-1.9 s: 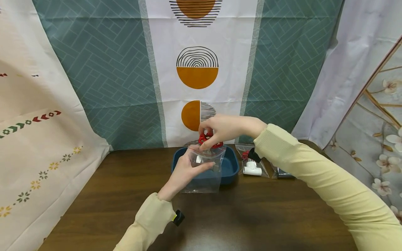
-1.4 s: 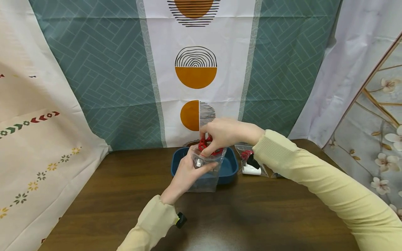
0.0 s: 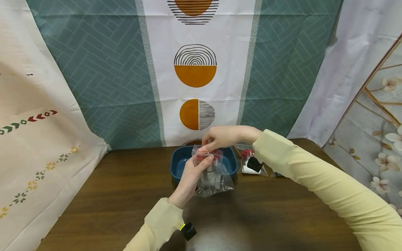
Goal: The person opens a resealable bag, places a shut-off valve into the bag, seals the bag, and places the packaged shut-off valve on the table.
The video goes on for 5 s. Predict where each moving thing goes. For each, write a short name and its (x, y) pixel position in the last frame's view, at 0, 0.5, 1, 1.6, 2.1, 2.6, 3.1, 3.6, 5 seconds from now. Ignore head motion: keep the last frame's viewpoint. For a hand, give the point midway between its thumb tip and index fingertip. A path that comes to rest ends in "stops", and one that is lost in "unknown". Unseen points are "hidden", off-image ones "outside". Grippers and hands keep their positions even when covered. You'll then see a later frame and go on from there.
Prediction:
metal shut-off valve with red handwheel: (209, 172) (206, 168) (207, 167) (211, 170) (211, 171) (213, 172) (219, 168) (218, 167) (220, 169)
clear resealable plastic bag: (212, 173) (208, 169) (210, 169) (214, 164) (214, 165) (215, 166) (220, 164) stops
left hand: (211, 156) (206, 155) (208, 154) (212, 152) (213, 152) (213, 151) (220, 160) (218, 156) (215, 149)
right hand: (201, 152) (214, 153) (215, 148) (220, 136) (222, 136) (219, 142) (220, 138) (224, 134) (228, 133)

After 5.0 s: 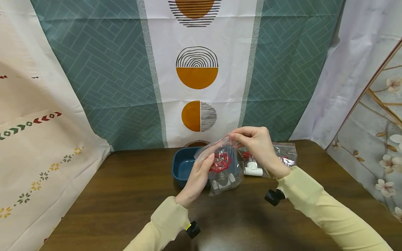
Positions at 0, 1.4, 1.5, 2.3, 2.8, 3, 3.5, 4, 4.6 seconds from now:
metal shut-off valve with red handwheel: (221, 171) (227, 164) (228, 164) (216, 167) (214, 166) (214, 166) (215, 166) (212, 170) (217, 168)
clear resealable plastic bag: (220, 165) (226, 159) (226, 159) (217, 163) (216, 162) (216, 162) (217, 162) (214, 166) (217, 164)
left hand: (217, 150) (220, 152) (218, 150) (209, 146) (207, 146) (208, 145) (210, 145) (210, 148) (206, 149)
right hand: (229, 134) (232, 130) (233, 130) (237, 141) (236, 140) (237, 141) (238, 142) (234, 150) (225, 144)

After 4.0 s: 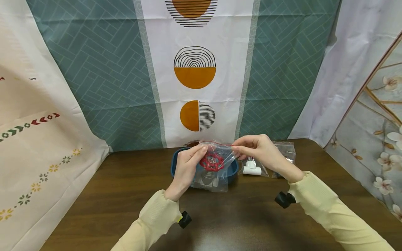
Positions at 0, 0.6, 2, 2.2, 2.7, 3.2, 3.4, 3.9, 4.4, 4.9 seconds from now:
metal shut-off valve with red handwheel: (210, 169) (214, 167) (218, 166) stops
clear resealable plastic bag: (212, 166) (215, 164) stops
left hand: (208, 148) (204, 148) (222, 157) stops
right hand: (232, 150) (223, 143) (235, 137) (231, 141) (228, 144) (229, 145) (229, 145) (232, 143) (231, 142) (228, 143)

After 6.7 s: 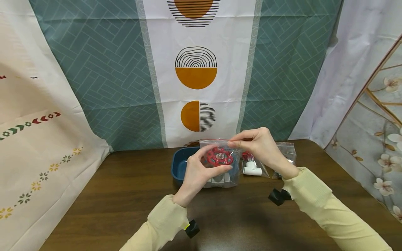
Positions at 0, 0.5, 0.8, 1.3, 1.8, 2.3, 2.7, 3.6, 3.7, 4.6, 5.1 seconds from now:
right hand: (228, 144) (225, 143) (224, 145) (224, 144) (218, 145) (218, 146) (216, 144) (213, 147) (214, 146) (206, 148) (208, 145)

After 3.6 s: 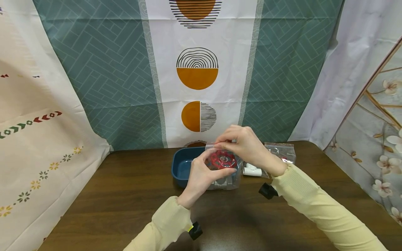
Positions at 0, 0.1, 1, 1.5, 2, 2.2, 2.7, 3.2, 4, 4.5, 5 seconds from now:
metal shut-off valve with red handwheel: (223, 167) (223, 167) (223, 168) (222, 167) (222, 167) (222, 167) (223, 167) (241, 159) (303, 157) (315, 163) (319, 169)
clear resealable plastic bag: (224, 167) (223, 167) (224, 167) (224, 166) (223, 167) (223, 166) (225, 166) (242, 157) (305, 155) (316, 162) (320, 167)
left hand: (226, 159) (226, 159) (227, 161) (227, 159) (226, 159) (226, 159) (227, 158) (222, 161) (209, 179) (203, 181) (202, 188)
right hand: (214, 147) (215, 146) (207, 147) (209, 145) (217, 140) (222, 145) (224, 145) (244, 137) (310, 137) (321, 144) (325, 151)

